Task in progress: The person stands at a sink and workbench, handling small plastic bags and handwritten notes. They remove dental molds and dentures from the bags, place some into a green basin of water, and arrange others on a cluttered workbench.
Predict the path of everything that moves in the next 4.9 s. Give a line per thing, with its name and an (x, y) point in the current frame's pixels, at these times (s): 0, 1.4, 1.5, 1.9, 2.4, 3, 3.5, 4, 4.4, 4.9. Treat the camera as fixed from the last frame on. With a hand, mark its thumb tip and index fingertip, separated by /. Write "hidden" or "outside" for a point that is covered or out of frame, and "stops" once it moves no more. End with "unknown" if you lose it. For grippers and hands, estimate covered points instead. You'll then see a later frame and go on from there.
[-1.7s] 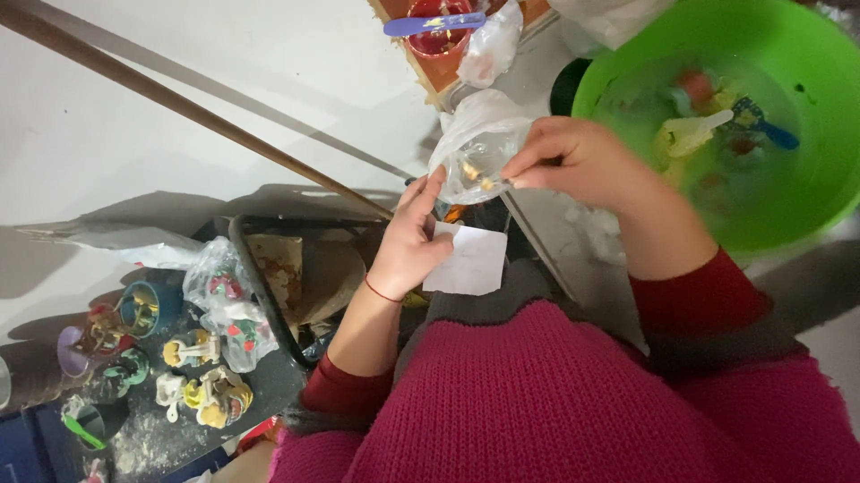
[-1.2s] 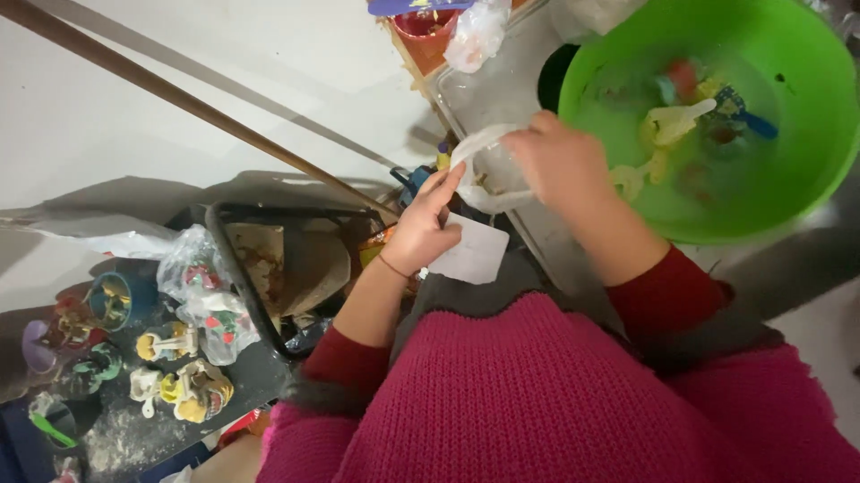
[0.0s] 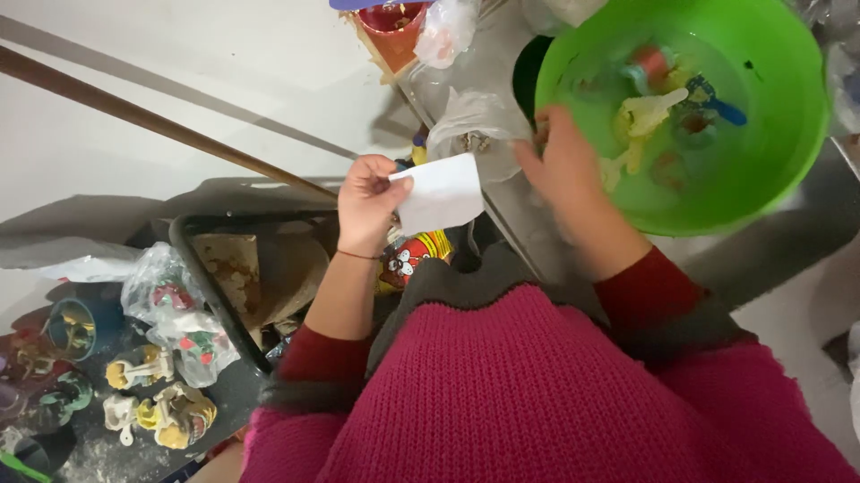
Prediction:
translucent white plastic bag: (477, 131) (450, 132) (448, 137) (481, 153) (460, 142) (491, 166) stops
white paper note: (438, 193) (459, 125) (457, 129) (484, 138) (458, 135) (497, 167) stops
thin crumpled white plastic bag: (446, 31) (446, 31) (446, 31) (483, 77) (522, 145) (521, 254) (502, 251) (516, 247) (505, 236) (517, 212)
left hand: (411, 182)/(396, 168) (430, 184)/(458, 152) (430, 184)/(459, 156) (475, 202)/(471, 161) (453, 185)/(457, 149) (503, 245)/(510, 224) (481, 226)/(485, 222) (496, 234)/(500, 233) (508, 237)/(506, 219) (472, 220)/(482, 199)
right hand: (515, 147)/(539, 120) (454, 164)/(457, 158) (464, 169)/(464, 165) (504, 99)/(479, 74) (538, 130)/(549, 132) (534, 219)/(554, 202) (522, 243)/(515, 224) (529, 206)/(524, 205) (503, 231)/(512, 213) (551, 223)/(570, 195)

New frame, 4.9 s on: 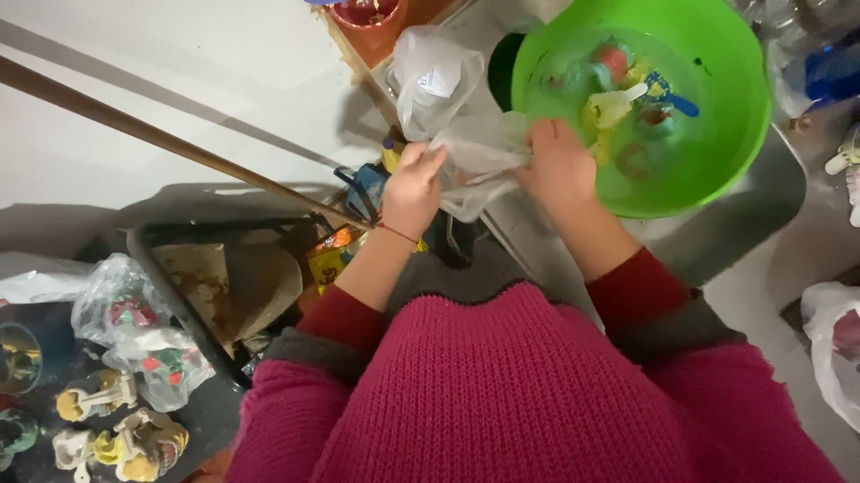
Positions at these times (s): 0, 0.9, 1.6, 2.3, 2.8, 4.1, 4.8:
thin crumpled white plastic bag: (480, 158) (498, 158) (484, 156) (482, 159) (254, 133) stops
handwritten note with blue stripe: hidden hidden hidden hidden (420, 180) (224, 184) (214, 169)
left hand: (437, 176)/(446, 152) (454, 187)/(472, 154) (454, 191)/(467, 133) (473, 200)/(459, 141) (443, 204)/(411, 163) (173, 221)/(168, 205) (186, 224)/(144, 179)
right hand: (517, 172)/(534, 140) (512, 201)/(497, 168) (517, 147)/(516, 141) (505, 152)/(494, 143) (438, 171)/(456, 153) (297, 196)/(324, 172) (292, 159)/(313, 145)

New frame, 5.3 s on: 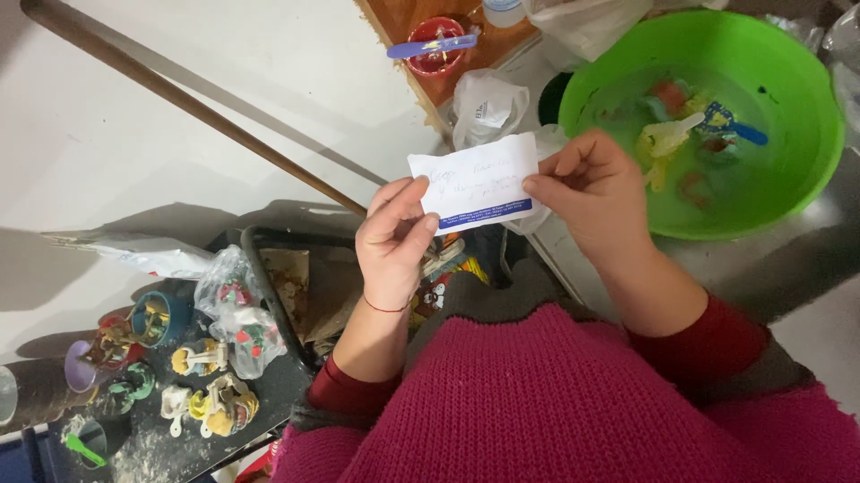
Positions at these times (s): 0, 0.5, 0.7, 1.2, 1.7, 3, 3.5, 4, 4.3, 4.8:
thin crumpled white plastic bag: (546, 150) (546, 150) (546, 150) (546, 150) (546, 150) (557, 172) (551, 169) (567, 154) (566, 145) (556, 145)
handwritten note with blue stripe: (474, 184) (478, 184) (480, 185) (481, 184) (483, 185) (493, 209) (537, 254) (528, 207) (537, 240) (539, 244)
left hand: (435, 222)/(423, 184) (437, 221)/(426, 183) (438, 222)/(427, 182) (437, 220)/(424, 181) (440, 221)/(427, 181) (460, 217)/(463, 210) (512, 252)/(510, 243) (503, 209)/(507, 204) (514, 227)/(514, 223) (521, 229)/(520, 224)
right hand: (533, 184)/(561, 174) (539, 186)/(574, 175) (542, 186)/(579, 172) (550, 184)/(586, 174) (553, 184)/(589, 175) (597, 182)/(615, 181) (571, 195)/(571, 187) (561, 188)/(554, 180) (544, 186)/(538, 177) (545, 184)/(552, 172)

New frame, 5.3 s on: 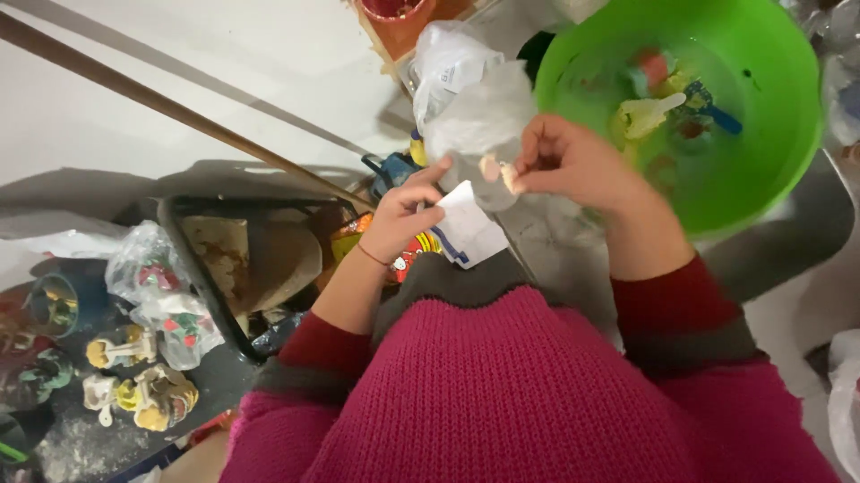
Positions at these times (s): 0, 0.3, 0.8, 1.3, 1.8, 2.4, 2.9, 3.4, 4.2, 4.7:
thin crumpled white plastic bag: (477, 127) (463, 115) (446, 125) (427, 114) (424, 104) (421, 98) (423, 98) (426, 106) (440, 110) (442, 110)
handwritten note with blue stripe: (466, 225) (448, 238) (437, 264) (429, 231) (435, 213) (433, 217) (435, 218) (430, 217) (437, 220) (439, 217)
pink acrylic partial denture: (499, 172) (498, 176) (482, 184) (478, 193) (495, 161) (496, 166) (500, 166) (508, 133) (515, 144) (505, 170)
left hand: (440, 215)/(441, 212) (414, 226)/(413, 223) (399, 255)/(403, 257) (391, 242)/(394, 243) (395, 236)/(399, 234) (394, 238)/(394, 232) (395, 239)/(395, 234) (392, 238)/(397, 234) (399, 238)/(400, 234) (400, 234)/(404, 227)
right hand: (522, 187)/(531, 157) (536, 181)/(542, 141) (532, 181)/(531, 137) (523, 186)/(524, 172) (543, 154)/(546, 139) (542, 163)/(543, 148) (550, 159)/(570, 131) (557, 138)/(564, 93) (559, 151)/(567, 107) (542, 180)/(586, 139)

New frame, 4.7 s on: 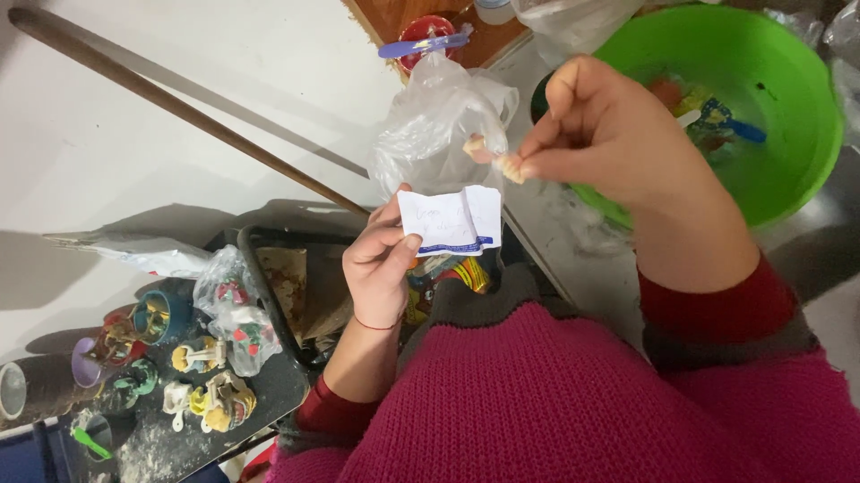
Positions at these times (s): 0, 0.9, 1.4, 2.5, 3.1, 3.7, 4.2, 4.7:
thin crumpled white plastic bag: (441, 126) (446, 130) (476, 192) (513, 181) (539, 172) (505, 206) (541, 173) (585, 166)
handwritten note with blue stripe: (450, 220) (452, 222) (451, 217) (503, 178) (517, 184) (507, 189) hidden hidden
pink acrylic partial denture: (493, 157) (490, 161) (505, 160) hidden hidden (628, 172) stops
left hand: (418, 240)/(420, 232) (418, 239)/(421, 229) (422, 229)/(421, 223) (479, 187)/(476, 174) (498, 182)/(489, 150) (492, 204)/(494, 186) (546, 214)/(555, 187) (578, 195)/(578, 184)
right hand: (529, 163)/(560, 120) (519, 170)/(557, 136) (547, 162)/(574, 130) (641, 128)/(659, 108) (568, 200)/(577, 136) (510, 214)/(512, 182) (566, 170)/(566, 159) (624, 196)/(640, 182)

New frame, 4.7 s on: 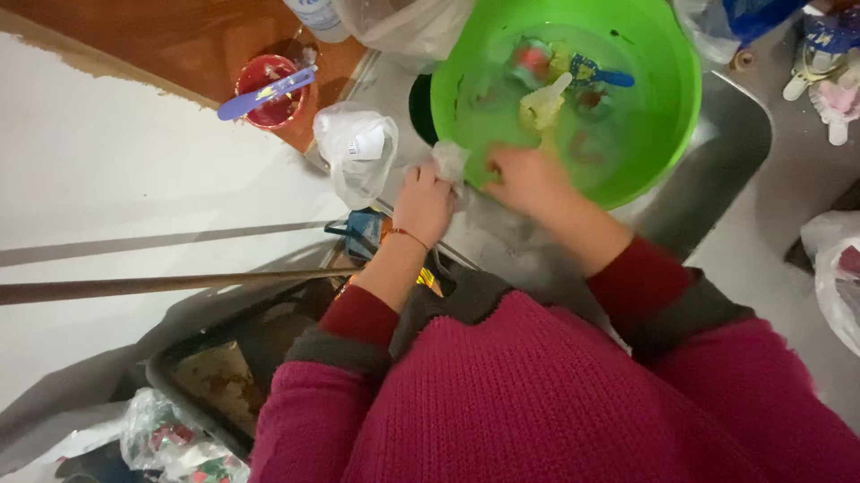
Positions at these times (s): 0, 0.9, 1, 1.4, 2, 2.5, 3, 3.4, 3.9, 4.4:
left hand: (453, 197)/(448, 187) (445, 195)/(447, 181) (451, 194)/(449, 184) (466, 194)/(454, 172) (452, 208)/(455, 189) (439, 290)/(438, 271) (411, 453)/(401, 443) outside outside outside
right hand: (487, 183)/(494, 164) (472, 197)/(483, 177) (473, 195)/(485, 176) (476, 196)/(482, 179) (606, 164)/(602, 153) (612, 148)/(601, 129) (518, 168)/(510, 151) (491, 276)/(474, 255) (561, 410)/(544, 380) (513, 420)/(508, 405)

